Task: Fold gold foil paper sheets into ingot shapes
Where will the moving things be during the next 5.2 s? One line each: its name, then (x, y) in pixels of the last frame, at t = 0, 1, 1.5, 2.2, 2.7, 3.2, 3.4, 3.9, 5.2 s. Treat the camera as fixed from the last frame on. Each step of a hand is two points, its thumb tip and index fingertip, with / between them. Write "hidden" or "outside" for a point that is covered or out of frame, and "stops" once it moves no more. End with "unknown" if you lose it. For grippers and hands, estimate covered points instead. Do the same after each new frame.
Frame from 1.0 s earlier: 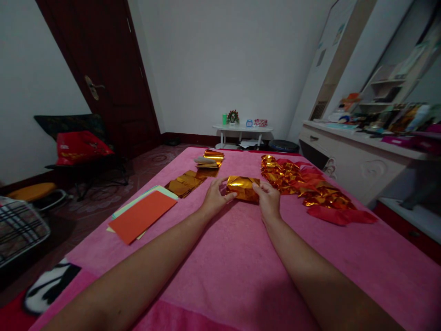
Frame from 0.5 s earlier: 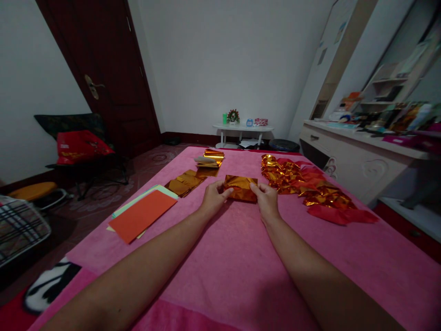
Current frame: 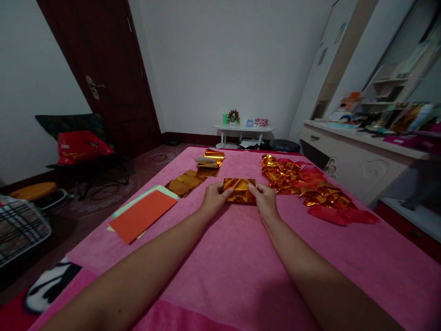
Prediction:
left hand: (234, 189)/(235, 185) (232, 185)/(233, 183) (227, 185)/(227, 175) (235, 193)/(234, 182) (233, 187)/(232, 185) (232, 186)/(232, 186) (232, 187)/(231, 180) (232, 189)/(231, 188) (234, 188)/(231, 188)

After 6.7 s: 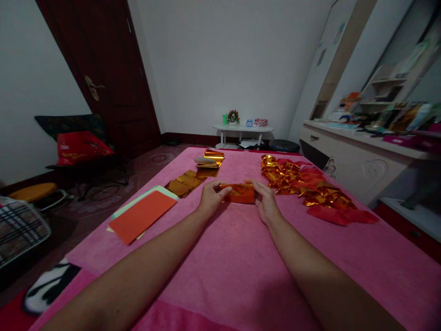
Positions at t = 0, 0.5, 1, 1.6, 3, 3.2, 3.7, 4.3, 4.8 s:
left hand: (233, 188)/(230, 189) (233, 188)/(231, 189) (233, 189)/(231, 189) (233, 188)/(230, 189) (236, 192)/(241, 186) (238, 193)/(245, 186) (234, 190)/(236, 189) stops
right hand: (253, 181)/(247, 181) (249, 184)/(247, 182) (246, 186)/(246, 180) (246, 186)/(245, 186) (243, 188)/(246, 180) stops

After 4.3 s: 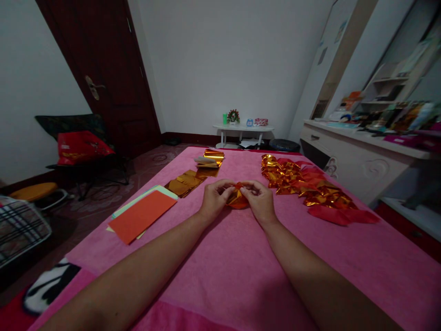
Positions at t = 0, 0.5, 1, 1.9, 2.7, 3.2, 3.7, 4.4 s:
gold foil paper sheet with grey back: (238, 197) (238, 198) (238, 201) (240, 200) (237, 200) (236, 193) (238, 187) (234, 193)
left hand: (235, 189)/(237, 187) (237, 189)/(237, 189) (239, 193)/(238, 192) (238, 192)/(237, 190) (233, 190)/(236, 192) (223, 177)/(224, 185) (233, 180)/(233, 179) (229, 180)/(229, 183)
right hand: (242, 188)/(240, 184) (243, 188)/(240, 183) (242, 189)/(241, 189) (245, 186)/(248, 184) (244, 190)/(240, 191) (250, 183)/(247, 186) (250, 184)/(248, 186) (246, 187)/(244, 189)

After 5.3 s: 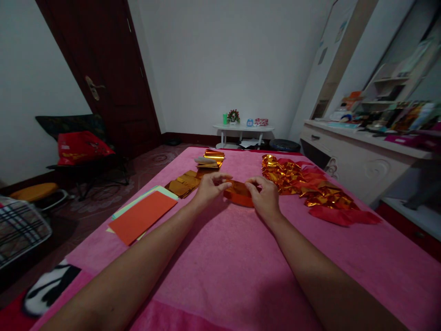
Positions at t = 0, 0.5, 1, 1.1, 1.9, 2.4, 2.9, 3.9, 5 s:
gold foil paper sheet with grey back: (238, 193) (236, 184) (231, 175) (226, 171) (237, 176) (237, 177) (242, 187) (240, 192) (240, 193)
left hand: (234, 185)/(233, 178) (228, 177)/(227, 178) (232, 177)/(230, 189) (228, 174)/(227, 185) (229, 178)/(227, 191) (219, 173)/(225, 191) (226, 179)/(226, 198) (230, 195)/(233, 183) (235, 193)/(234, 187)
right hand: (248, 184)/(247, 186) (247, 187)/(244, 187) (245, 189)/(243, 178) (240, 190)/(246, 176) (245, 183)/(242, 193) (245, 183)/(241, 194) (254, 181)/(249, 190) (251, 186)/(250, 187) (246, 189)/(244, 189)

